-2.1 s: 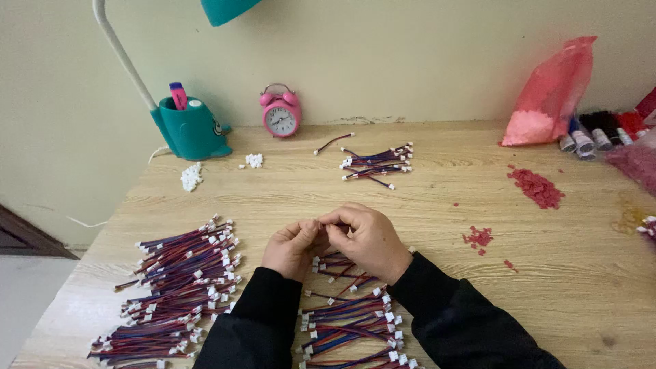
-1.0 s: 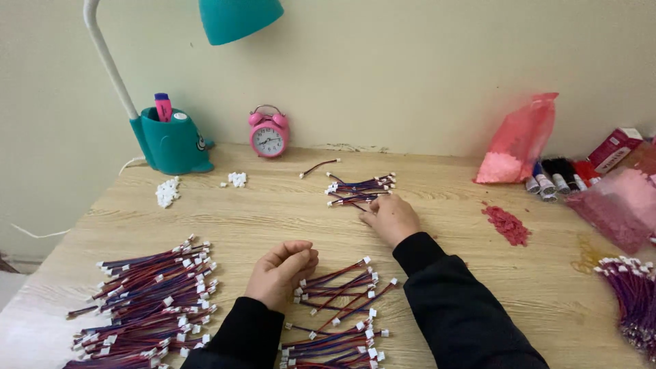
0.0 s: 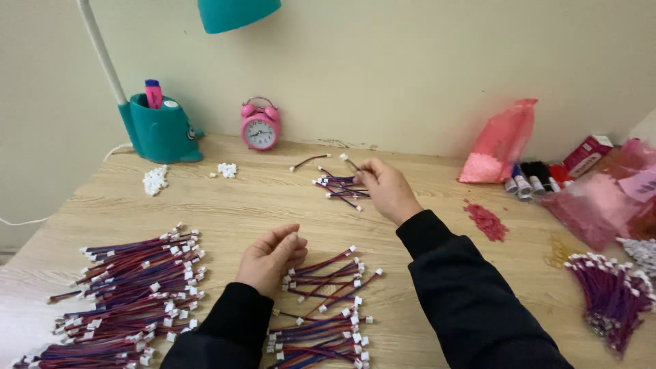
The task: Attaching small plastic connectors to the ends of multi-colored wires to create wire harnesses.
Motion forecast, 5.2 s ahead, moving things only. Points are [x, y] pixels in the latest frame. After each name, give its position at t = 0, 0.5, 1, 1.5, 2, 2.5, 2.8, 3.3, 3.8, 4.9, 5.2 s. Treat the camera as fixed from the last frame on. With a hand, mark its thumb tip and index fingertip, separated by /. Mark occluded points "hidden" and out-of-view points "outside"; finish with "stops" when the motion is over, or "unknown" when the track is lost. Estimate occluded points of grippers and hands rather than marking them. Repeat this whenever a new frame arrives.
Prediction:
red and blue wire with white connectors: [356, 168] [317, 231] [313, 219] [315, 223] [315, 224] [318, 224] [317, 225] [318, 225] [316, 226] [292, 231] [294, 234]
left hand: [295, 237]/[296, 228] [292, 233]/[293, 231] [275, 229]/[278, 227] [278, 232]/[281, 230] [279, 232]/[282, 229] [280, 232]/[283, 230] [280, 233]/[283, 231] [280, 232]/[284, 231] [280, 233]/[283, 231] [279, 231]/[278, 224] [281, 232]/[277, 224]
right hand: [359, 177]/[355, 173] [337, 227]/[333, 217] [363, 262]/[358, 261] [434, 274]/[436, 272] [444, 272]/[442, 270] [461, 282]/[447, 277] [433, 298]/[438, 298] [433, 291]/[439, 293] [449, 277]/[452, 282] [299, 234]/[294, 226] [291, 237]/[289, 233]

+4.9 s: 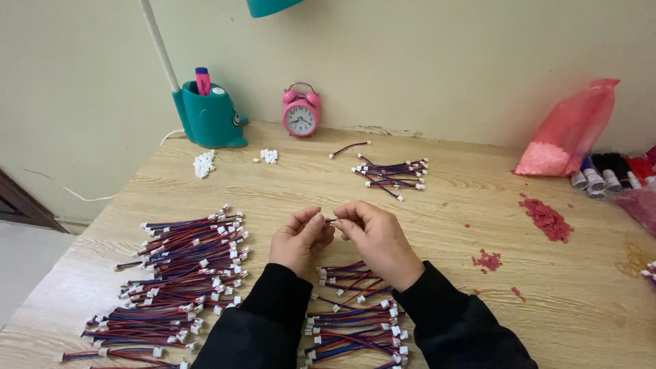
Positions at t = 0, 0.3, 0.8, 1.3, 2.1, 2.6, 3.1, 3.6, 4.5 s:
red and blue wire with white connectors: [333, 219] [335, 222] [343, 224] [335, 225] [353, 250] [344, 258] stops
red and blue wire with white connectors: hidden hidden hidden hidden [380, 182] [378, 174] [345, 227] [360, 220] [361, 229]
left hand: [320, 218]/[319, 211] [322, 219]/[318, 211] [323, 221]/[319, 210] [323, 222]/[318, 210] [333, 233]/[332, 221] [332, 228]/[334, 219] [327, 225]/[332, 222] [323, 223]/[326, 221] [328, 225]/[329, 224]
right hand: [341, 222]/[336, 214] [333, 225]/[331, 221] [332, 226]/[335, 224] [336, 227]/[332, 223] [393, 191]/[393, 185] [387, 171]/[387, 175] [358, 238]/[355, 227] [518, 286]/[517, 284] [477, 291]/[483, 297]

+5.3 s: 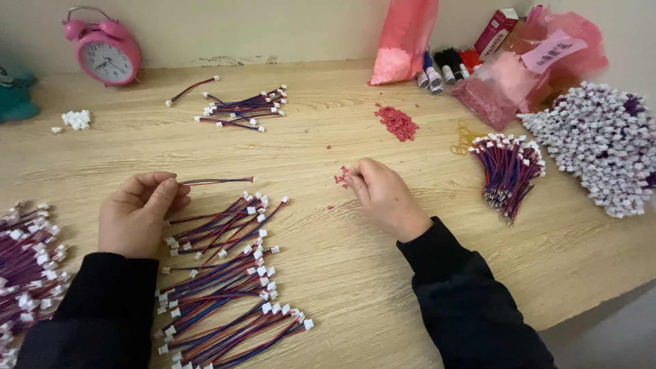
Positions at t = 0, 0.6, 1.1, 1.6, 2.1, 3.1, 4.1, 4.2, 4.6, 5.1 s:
red and blue wire with white connectors: [213, 181] [218, 174] [191, 176] [189, 181] [185, 186] [212, 215] [212, 215] [212, 215] [212, 215] hidden
red and blue wire with white connectors: [230, 123] [230, 123] [230, 123] [230, 123] [230, 123] [227, 120] [209, 183] [207, 176] [208, 173] [197, 170]
left hand: [171, 182]/[172, 180] [174, 181]/[177, 171] [177, 179]/[173, 170] [177, 184]/[168, 172] [175, 182]/[165, 168] [183, 193]/[179, 177] [153, 180]/[158, 179] [154, 181]/[160, 180] [159, 183]/[164, 180] [175, 184]/[175, 174]
right hand: [348, 179]/[355, 183] [263, 200]/[258, 180] [171, 181]/[168, 177] [177, 184]/[164, 172] [168, 184]/[164, 185] [233, 127]/[244, 120] [354, 188]/[351, 183] [350, 198]/[347, 196] [329, 207]/[335, 207] [226, 177]/[212, 175]

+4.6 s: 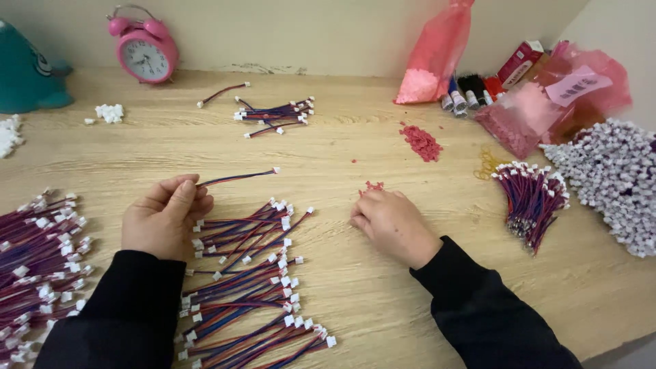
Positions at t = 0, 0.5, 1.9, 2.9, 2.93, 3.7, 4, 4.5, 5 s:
red and blue wire with white connectors: [236, 177] [224, 173] [203, 183] [211, 173] [210, 175] [199, 155] [197, 154] [210, 159] [214, 178]
left hand: [189, 183]/[193, 180] [202, 185]/[202, 175] [196, 186]/[190, 174] [187, 182]/[179, 173] [184, 181]/[177, 172] [153, 176]/[155, 169] [153, 177]/[154, 170] [169, 176]/[170, 170] [198, 184]/[188, 171]
right hand: [353, 221]/[358, 222] [261, 183]/[247, 180] [200, 183]/[193, 182] [197, 173]/[194, 168] [197, 175]/[194, 171] [199, 173]/[204, 170] [198, 163]/[215, 163] [215, 192]/[210, 179] [208, 185]/[200, 175]

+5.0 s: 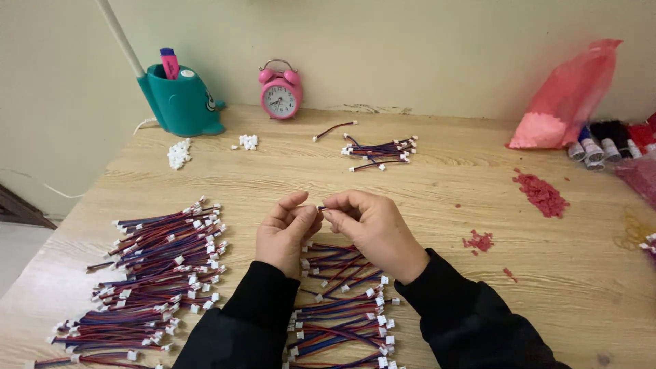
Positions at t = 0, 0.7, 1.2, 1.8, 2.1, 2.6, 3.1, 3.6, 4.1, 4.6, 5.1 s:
red and blue wire with white connectors: [330, 208] [341, 210] [330, 214] [325, 216] [344, 236] stops
red and blue wire with white connectors: [377, 163] [377, 163] [377, 163] [377, 163] [367, 164] [350, 174] [340, 221] [344, 212] stops
left hand: [312, 210]/[305, 197] [319, 215]/[312, 199] [312, 211]/[304, 195] [320, 214]/[310, 197] [320, 219]/[322, 209] [316, 209]/[310, 191] [321, 222]/[323, 213] [307, 209]/[308, 206] stops
right hand: [328, 215]/[322, 205] [323, 213]/[324, 203] [322, 214]/[318, 212] [328, 219]/[323, 215] [377, 159]/[372, 155] [348, 171]/[351, 175] [356, 224]/[357, 225] [488, 251]/[487, 248] [472, 248]/[481, 260] [478, 248]/[476, 249] [485, 243]/[486, 247]

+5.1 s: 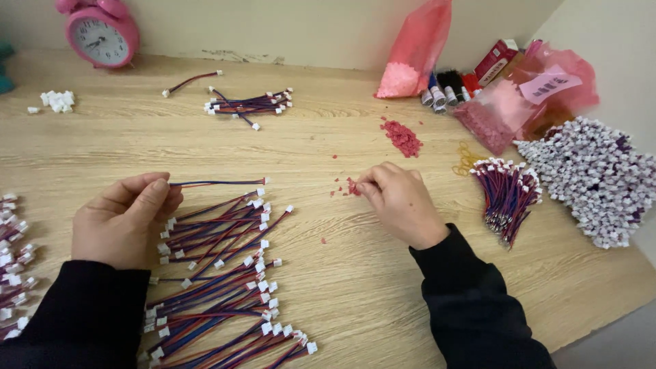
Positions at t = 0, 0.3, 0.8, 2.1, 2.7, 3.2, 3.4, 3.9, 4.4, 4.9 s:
red and blue wire with white connectors: [217, 182] [220, 182] [219, 182] [169, 180] [171, 180] [170, 180] [173, 182] [175, 183] [177, 187] [213, 201]
left hand: [162, 183]/[163, 179] [164, 182]/[164, 179] [166, 183]/[166, 179] [156, 176]/[148, 166] [157, 177]/[161, 172] [161, 181]/[152, 171] [159, 182]/[147, 169] [163, 185]/[148, 168] [166, 185]/[155, 168] [171, 192]/[174, 178]
right hand: [358, 187]/[360, 191] [333, 226]/[335, 225] [325, 234]/[329, 235] [163, 179]/[156, 175] [165, 181]/[156, 177] [160, 183]/[151, 178] [161, 181]/[153, 176] [149, 184]/[148, 185] [161, 188]/[159, 186] [248, 110]/[247, 104]

